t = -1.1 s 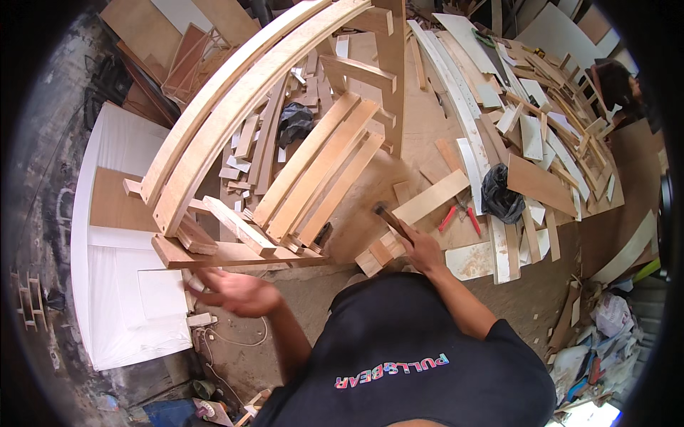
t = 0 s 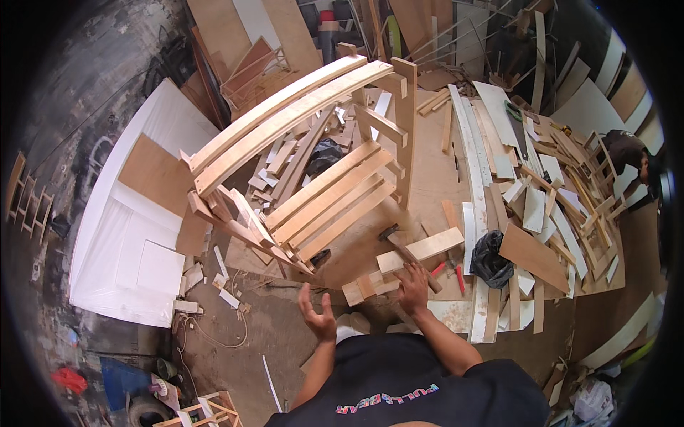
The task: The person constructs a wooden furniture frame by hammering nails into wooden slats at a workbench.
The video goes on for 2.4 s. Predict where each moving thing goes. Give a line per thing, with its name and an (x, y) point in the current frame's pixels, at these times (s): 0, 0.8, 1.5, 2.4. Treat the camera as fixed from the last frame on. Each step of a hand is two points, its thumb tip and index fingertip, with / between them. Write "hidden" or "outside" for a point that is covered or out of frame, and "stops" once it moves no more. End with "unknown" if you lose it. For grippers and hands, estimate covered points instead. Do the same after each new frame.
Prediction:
left hand: (326, 292)/(308, 283) (277, 241)/(267, 232) (382, 300)/(387, 292) (461, 288)/(465, 284)
right hand: (401, 285)/(396, 272) (376, 289)/(372, 277) (414, 321)/(417, 310) (503, 306)/(507, 295)

